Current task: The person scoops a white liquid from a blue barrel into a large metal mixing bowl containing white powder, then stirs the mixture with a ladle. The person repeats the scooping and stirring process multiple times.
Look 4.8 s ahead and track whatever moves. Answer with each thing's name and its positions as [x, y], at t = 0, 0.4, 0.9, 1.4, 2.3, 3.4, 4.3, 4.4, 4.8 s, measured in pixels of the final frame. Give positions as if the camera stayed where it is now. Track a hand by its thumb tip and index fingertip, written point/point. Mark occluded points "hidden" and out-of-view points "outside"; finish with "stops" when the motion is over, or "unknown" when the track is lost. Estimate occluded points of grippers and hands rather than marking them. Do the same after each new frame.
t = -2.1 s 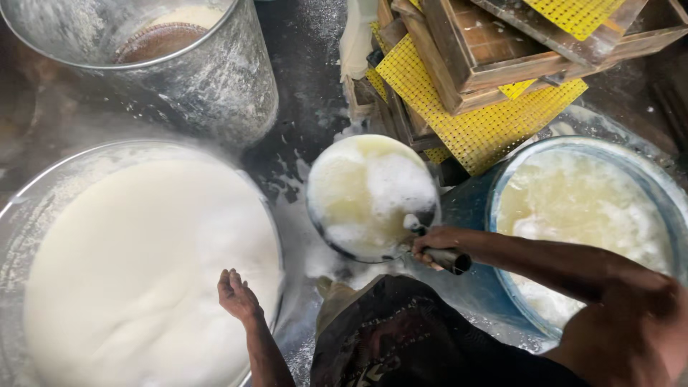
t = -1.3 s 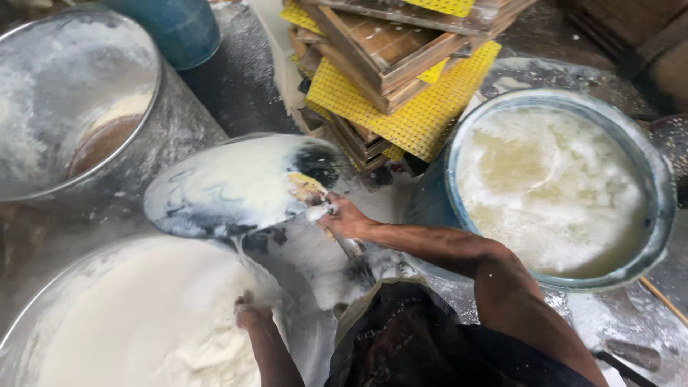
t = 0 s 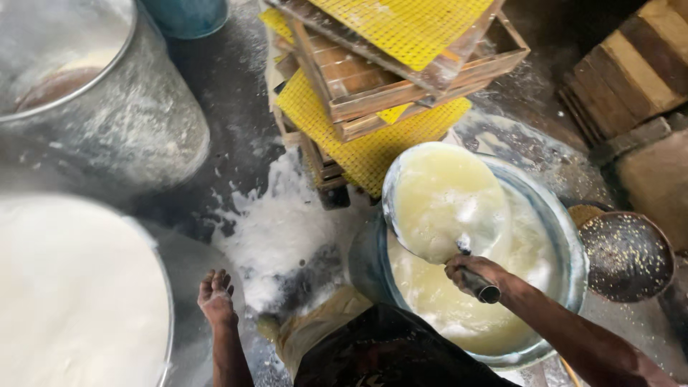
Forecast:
wide metal ladle: [446, 206] [325, 210] [168, 258] [201, 185] [459, 247] [209, 248] outside outside outside
left hand: [218, 271]/[213, 265] [133, 350]/[126, 345] [95, 349]/[94, 347] [120, 301]/[109, 303] [268, 248]/[255, 244] outside outside outside outside
right hand: [459, 258]/[456, 264] [359, 260]/[362, 265] [225, 278]/[232, 282] [240, 229]/[240, 217] [445, 284]/[442, 288] [255, 277]/[264, 281] [39, 248]/[37, 240] [21, 273]/[22, 267] outside

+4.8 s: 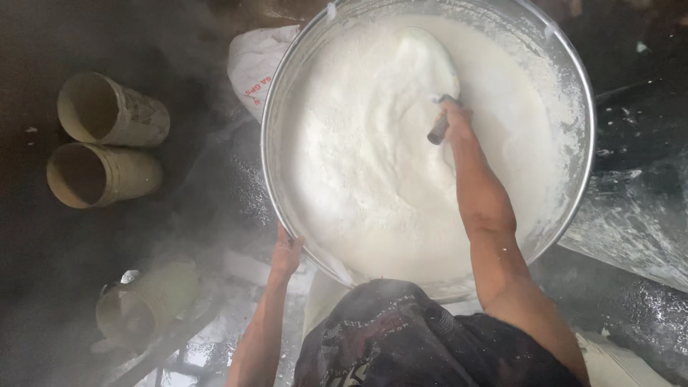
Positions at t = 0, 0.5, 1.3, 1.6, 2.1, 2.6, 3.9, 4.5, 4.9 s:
wide metal ladle: [428, 73] [372, 82] [435, 209] [464, 237] [453, 157] [386, 86] [468, 241] [433, 158] [394, 126]
left hand: [304, 232]/[281, 208] [303, 235]/[280, 209] [298, 253]/[275, 224] [300, 252]/[274, 225] [302, 247]/[282, 221] [306, 242]/[281, 218] [303, 257]/[280, 234] [303, 252]/[280, 231] [304, 250]/[278, 233]
right hand: [437, 88]/[439, 91] [380, 98]/[404, 66] [435, 220]/[476, 209] [458, 267]/[467, 262] [443, 185]/[444, 191] [395, 97]/[409, 90] [472, 273]/[504, 258] [433, 178]/[434, 185] [382, 126]/[391, 111]

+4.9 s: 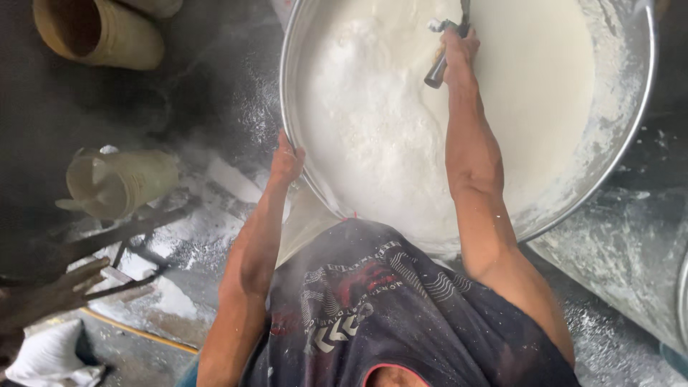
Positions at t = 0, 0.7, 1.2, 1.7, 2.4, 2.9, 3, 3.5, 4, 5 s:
wide metal ladle: [451, 22] [430, 103] [454, 170] [454, 126] [390, 39] [417, 108] [423, 121] [437, 167] [313, 18] [260, 20]
left hand: [306, 140]/[283, 113] [299, 148]/[287, 125] [305, 149]/[286, 120] [305, 147]/[282, 119] [305, 144]/[281, 119] [305, 146]/[285, 121] [306, 146]/[285, 119] [238, 200]/[230, 198] [195, 166]/[185, 160] [114, 123]/[122, 134]
right hand: [440, 15]/[454, 3] [434, 120]/[468, 94] [459, 201]/[471, 188] [437, 160]/[438, 168] [403, 53]/[425, 29] [417, 119]/[454, 103] [421, 135]/[457, 122] [436, 175]/[469, 160] [373, 65]/[363, 13] [242, 33]/[237, 7]

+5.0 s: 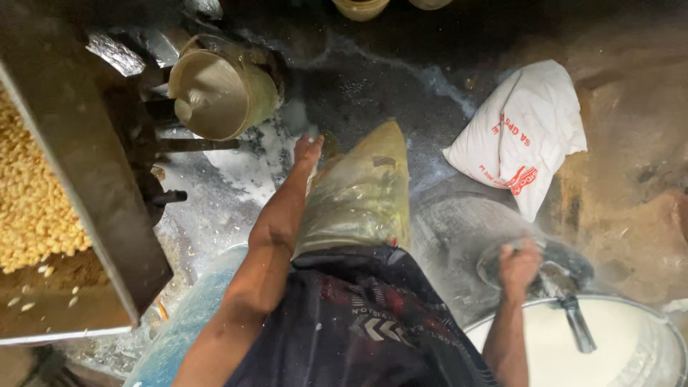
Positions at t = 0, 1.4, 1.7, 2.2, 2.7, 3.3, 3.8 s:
yellow-green plastic bucket: [220, 94] [220, 94] [224, 104] [313, 97] [455, 72] stops
cream bucket with orange interior: [361, 9] [295, 162] [254, 201] [243, 158] [223, 111] [286, 154] [286, 154]
left hand: [328, 127]/[314, 126] [299, 198]/[301, 197] [284, 217]/[284, 213] [267, 175]/[266, 166] [231, 136]/[249, 134] [379, 140]/[380, 141] [372, 199]/[372, 195]
right hand: [508, 239]/[528, 226] [263, 69]/[268, 59] [245, 99]/[252, 82] [336, 94]/[339, 87] [509, 102]/[521, 94] [536, 265]/[556, 260] [546, 299]/[555, 300]

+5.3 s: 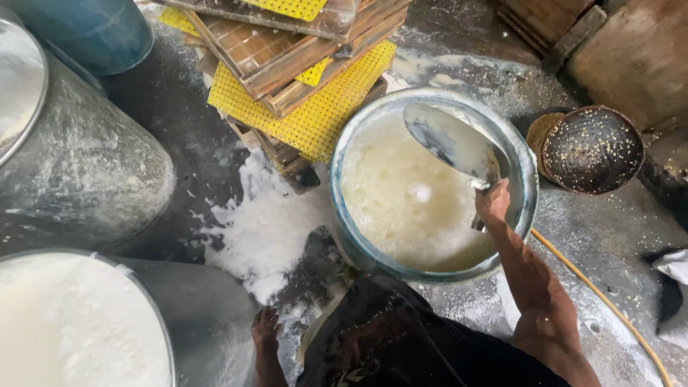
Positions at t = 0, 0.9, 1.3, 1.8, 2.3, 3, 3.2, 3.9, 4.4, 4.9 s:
wide metal ladle: [454, 145] [397, 159] [301, 204] [169, 278] [154, 186] [461, 155] [431, 164] [315, 168] [167, 271] [188, 167]
left hand: [265, 301]/[266, 298] [192, 322]/[191, 317] [135, 347]/[130, 343] [117, 371]/[120, 367] [130, 305]/[127, 305] [255, 234]/[247, 232] [247, 246]/[239, 246] outside outside [211, 324]/[224, 320]
right hand: [473, 183]/[492, 181] [425, 206]/[428, 209] [349, 237]/[354, 239] [233, 272]/[241, 274] [230, 215]/[237, 193] [456, 194]/[464, 199] [427, 201]/[427, 207] [365, 201]/[371, 205] [226, 269]/[234, 271] [243, 209]/[246, 201]

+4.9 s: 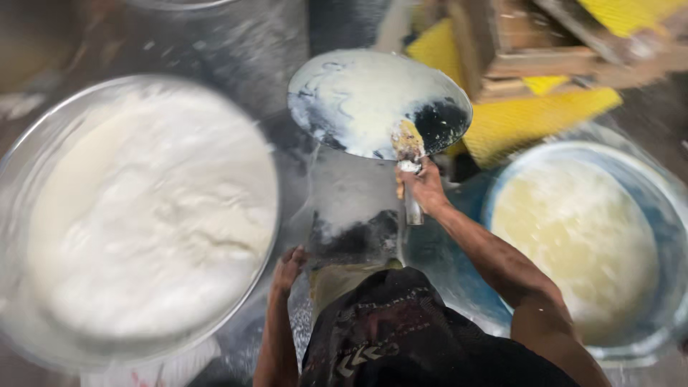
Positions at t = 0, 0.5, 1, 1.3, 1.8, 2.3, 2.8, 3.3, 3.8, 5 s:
wide metal ladle: [380, 108] [618, 229] [571, 228] [552, 206] [402, 177] [265, 191] [178, 94] [79, 167] [54, 239] [200, 135]
left hand: [302, 245]/[307, 246] [393, 234]/[387, 233] [384, 234]/[378, 233] [358, 253]/[354, 254] [271, 314]/[262, 322] [193, 329]/[180, 346] [200, 321]/[176, 342] [199, 323]/[178, 354] [192, 323]/[174, 355] [187, 319]/[163, 346]
right hand: [399, 172]/[404, 167] [606, 273]/[623, 284] [549, 261]/[542, 262] [544, 255]/[546, 261] [432, 223]/[437, 229] [308, 214]/[311, 220] [225, 108]/[221, 90] [106, 157]/[110, 155] [63, 225]/[57, 214] [223, 132]/[211, 120]

